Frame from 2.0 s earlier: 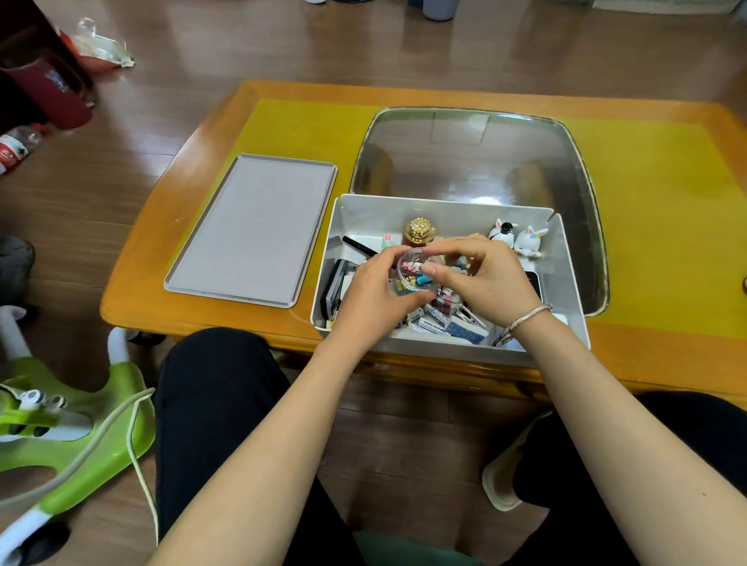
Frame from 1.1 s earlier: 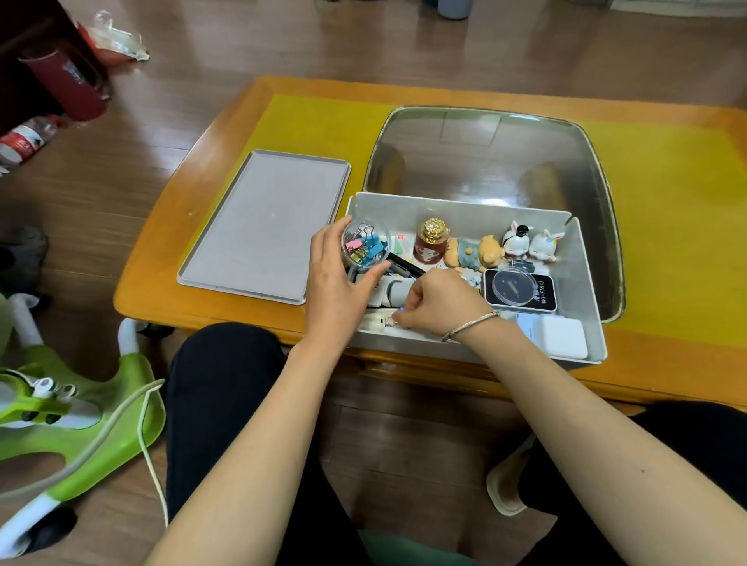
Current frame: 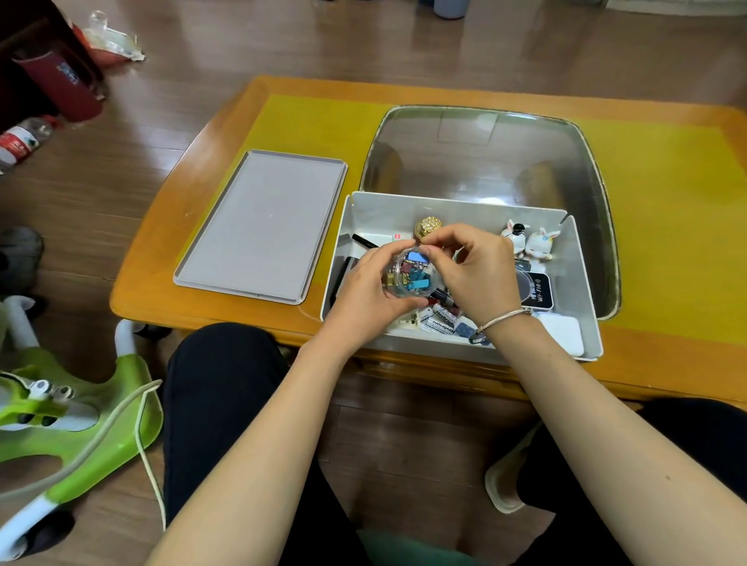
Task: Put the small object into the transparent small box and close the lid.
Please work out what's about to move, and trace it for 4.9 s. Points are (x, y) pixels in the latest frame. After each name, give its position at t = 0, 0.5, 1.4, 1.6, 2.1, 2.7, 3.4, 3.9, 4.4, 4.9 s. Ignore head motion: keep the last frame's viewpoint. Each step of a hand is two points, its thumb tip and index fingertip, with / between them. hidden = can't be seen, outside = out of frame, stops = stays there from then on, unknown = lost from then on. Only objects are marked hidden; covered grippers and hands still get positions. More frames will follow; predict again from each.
small round transparent box: (409, 274) (404, 273) (409, 273) (407, 274) (409, 275) (401, 257) (330, 227) (309, 229) (315, 232) (326, 232)
cream remote control: (391, 319) (391, 319) (391, 319) (391, 319) (391, 319) (391, 319) (391, 319) (378, 305) (387, 320) (414, 316)
white and grey folding gadget: (387, 290) (387, 290) (387, 290) (387, 290) (387, 290) (387, 290) (387, 290) (376, 261) (388, 271) (388, 271)
left hand: (427, 300)/(411, 240) (427, 294)/(410, 241) (430, 296)/(413, 243) (427, 296)/(411, 242) (431, 299)/(418, 246) (418, 277)/(393, 237) (359, 241)/(311, 210) (340, 238)/(290, 214) (345, 242)/(298, 218) (355, 243)/(308, 216)
right hand: (424, 247)/(424, 244) (417, 261)/(406, 248) (420, 261)/(422, 250) (418, 257)/(413, 252) (418, 261)/(413, 252) (501, 273)/(486, 268) (456, 296)/(466, 299) (387, 269)/(393, 267) (380, 289)/(389, 292) (390, 309)/(401, 314)

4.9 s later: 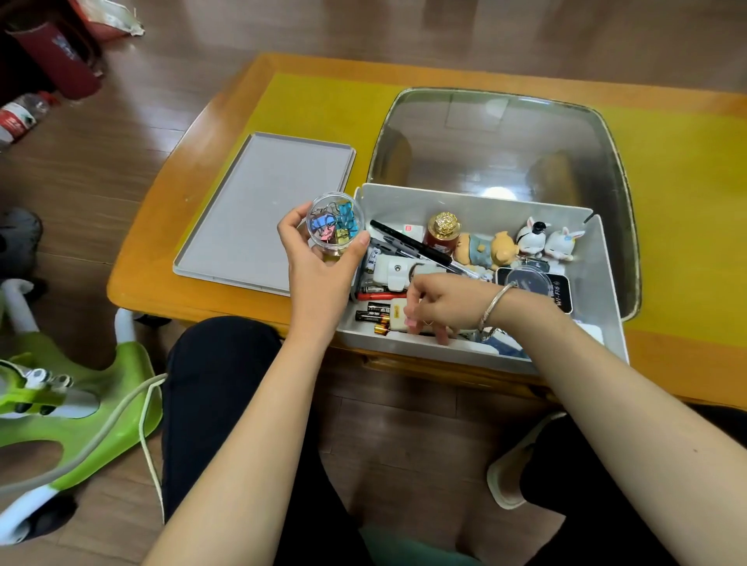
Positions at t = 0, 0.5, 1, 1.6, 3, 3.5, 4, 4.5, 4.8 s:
small round transparent box: (334, 224) (340, 225) (436, 256) (457, 265) (461, 272) (457, 270) (459, 271) (456, 270) (456, 264)
pink binder clip: hidden hidden (504, 249) (473, 277) (471, 287) (462, 281) (471, 278) (471, 284) (464, 278)
cream remote control: (426, 316) (478, 315) stops
left hand: (365, 236)/(315, 207) (373, 232)/(321, 210) (456, 278)/(427, 225) (482, 286)/(455, 235) (481, 297)/(464, 247) (481, 291)/(464, 250) (483, 291)/(465, 251) (481, 289)/(461, 249) (476, 287)/(456, 241)
right hand: (400, 306)/(411, 312) (468, 271)/(475, 277) (496, 257)/(500, 243) (474, 277)/(473, 256) (468, 286)/(465, 286) (461, 280)/(457, 280) (477, 271)/(480, 270) (487, 272)/(471, 263) (500, 270)/(472, 245)

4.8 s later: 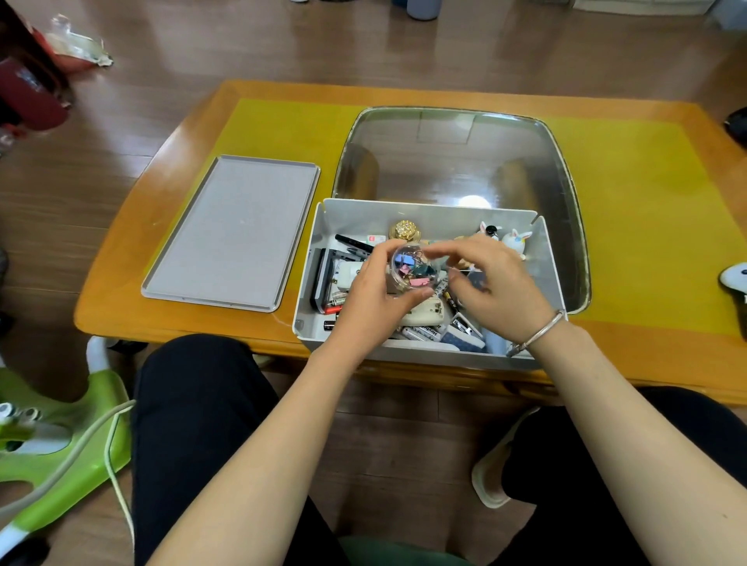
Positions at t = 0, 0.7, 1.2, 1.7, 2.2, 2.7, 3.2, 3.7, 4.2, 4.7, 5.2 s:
small round transparent box: (412, 268) (392, 256) (393, 257) (393, 258) (397, 263) (405, 266) (410, 252) (414, 259) (409, 258) (401, 259) (397, 270)
round transparent lid: hidden (484, 276) (484, 270) (412, 251) (398, 257) (405, 261) (411, 246) (414, 256) (410, 254) (413, 252) (411, 270)
left hand: (431, 289)/(410, 247) (394, 250)/(390, 231) (402, 259)/(390, 234) (387, 253)/(392, 232) (388, 251)/(396, 240) (403, 262)/(407, 264) (403, 260)/(402, 254) (402, 268)/(406, 264) (397, 255)/(400, 260) (373, 234)/(397, 259) (392, 249)/(401, 256)
right hand: (450, 271)/(422, 250) (461, 300)/(483, 263) (473, 275)/(484, 274) (434, 234)/(418, 243) (408, 248)/(410, 240) (418, 253)/(412, 249) (425, 241)/(416, 237) (426, 240)/(409, 261) (427, 249)/(418, 240) (406, 272)/(404, 214) (407, 263)/(402, 247)

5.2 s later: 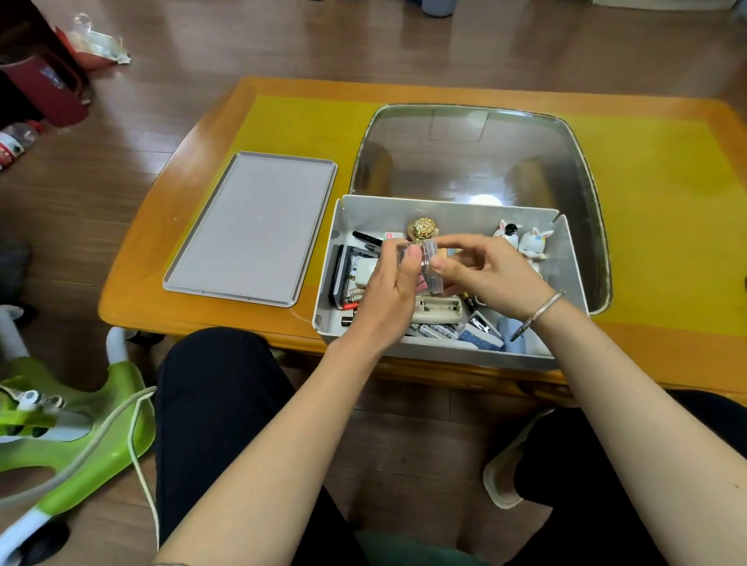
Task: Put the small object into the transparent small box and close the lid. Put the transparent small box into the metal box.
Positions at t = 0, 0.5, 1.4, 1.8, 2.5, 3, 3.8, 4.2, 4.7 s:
small round transparent box: (418, 267) (420, 268) (445, 250) (469, 260) (495, 262) (493, 247) (543, 234) (549, 230) (533, 230)
round transparent lid: (432, 267) (436, 268) (457, 249) (470, 257) (496, 259) (493, 245) (544, 232) (550, 227) (535, 225)
grey metal storage box: (449, 280) (449, 280) (449, 280) (449, 280) (449, 280) (460, 279) (553, 286) stops
cream remote control: (427, 309) (427, 309) (427, 309) (427, 309) (427, 309) (427, 309) (427, 309) (427, 309) (529, 323)
white and grey folding gadget: (366, 272) (366, 272) (366, 272) (366, 272) (366, 272) (366, 272) (366, 272) (484, 283) (492, 302)
bunch of black pens: (368, 240) (368, 240) (368, 240) (368, 240) (368, 240) (368, 240) (368, 240) (489, 257) (518, 282)
left hand: (414, 246)/(422, 254) (422, 246)/(427, 246) (481, 256)/(437, 231) (464, 237)/(456, 257) (417, 234)/(390, 218) (340, 258)/(334, 216) (426, 258)/(414, 216) (497, 280)/(465, 253) (509, 327)/(490, 268)
right hand: (429, 260)/(422, 244) (436, 244)/(425, 251) (455, 275)/(458, 230) (482, 248)/(459, 258) (505, 241)/(492, 265) (504, 235)/(500, 247) (558, 227)/(547, 234) (565, 222)/(552, 229) (550, 216)/(535, 218)

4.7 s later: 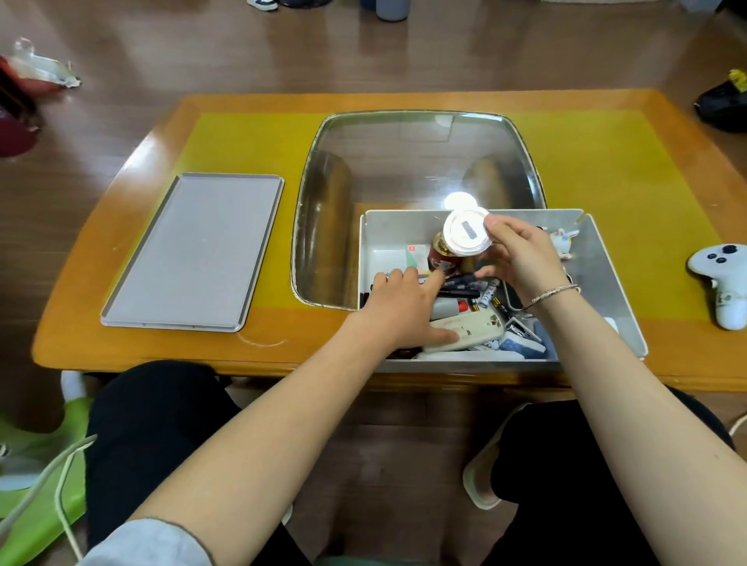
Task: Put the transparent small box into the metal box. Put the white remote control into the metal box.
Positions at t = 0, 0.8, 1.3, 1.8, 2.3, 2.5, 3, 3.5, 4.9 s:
small round transparent box: (466, 235) (387, 243) (384, 256) stops
round transparent lid: (467, 230) (387, 240) (384, 253) stops
white and grey folding gadget: (439, 308) (433, 301) (434, 307) (424, 308) (424, 308) (424, 308) (424, 308) (411, 312) (536, 295)
bunch of black pens: (455, 288) (436, 284) (428, 283) (428, 283) (412, 280) (418, 285) stops
left hand: (456, 333)/(437, 273) (461, 303)/(409, 267) (451, 315)/(408, 270) (407, 281)/(398, 267) (401, 290)/(405, 253) (400, 295)/(403, 253) (399, 293)/(407, 249) (363, 296)/(352, 235) (449, 331)/(436, 302)
right hand: (483, 219)/(471, 222) (395, 228)/(401, 236) (408, 249)/(402, 239) (441, 257)/(418, 247) (439, 276)/(424, 265) (441, 255)/(458, 230) (448, 264)/(452, 221) (418, 323)/(418, 286) (558, 293)/(544, 276)

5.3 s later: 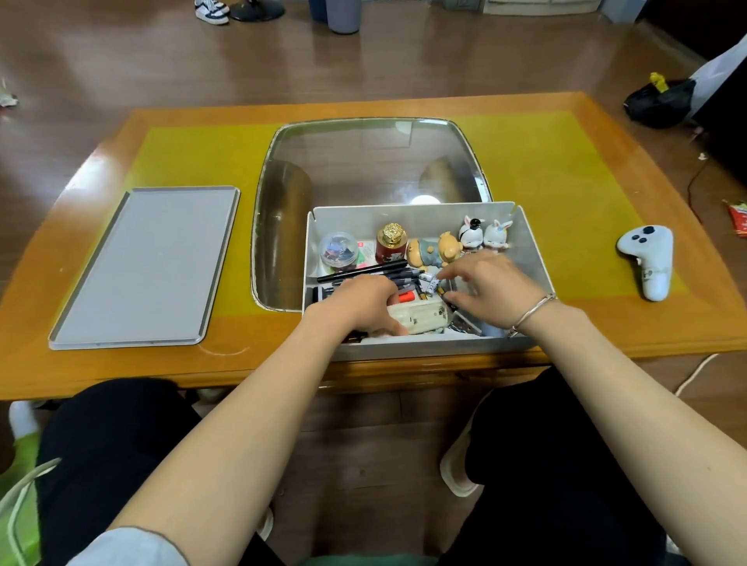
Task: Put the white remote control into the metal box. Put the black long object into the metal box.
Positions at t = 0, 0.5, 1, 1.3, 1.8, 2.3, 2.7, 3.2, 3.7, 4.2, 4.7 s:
cream remote control: (411, 316) (472, 241) (476, 256) (478, 259) (478, 259) hidden hidden hidden hidden hidden hidden
white remote control: (414, 337) (414, 337) (414, 337) (414, 337) (411, 336) (430, 261) (471, 260) (478, 256) stops
long flat black object: (316, 315) (316, 315) (316, 315) (316, 315) (316, 315) (316, 315) (316, 315) (316, 315) (316, 315) (316, 315) (352, 291)
bunch of black pens: (363, 272) (363, 272) (363, 272) (363, 272) (363, 272) (363, 272) (363, 272) (350, 282) (353, 294) (340, 297) (341, 300)
left hand: (406, 331)/(391, 310) (449, 288)/(441, 253) (463, 307)/(449, 278) (359, 279)/(358, 254) (326, 302)/(321, 250) (328, 304)/(298, 238) (328, 300)/(297, 241) (323, 294)/(305, 245) (313, 276)/(307, 247) stops
right hand: (443, 291)/(435, 271) (492, 258)/(489, 242) (496, 270)/(479, 248) (432, 302)/(427, 292) (414, 338)/(413, 331) (445, 270)/(439, 258) (485, 275)/(492, 246) (384, 299)/(383, 284) (379, 302)/(377, 281) (332, 301)/(352, 299) (357, 281)/(373, 290)

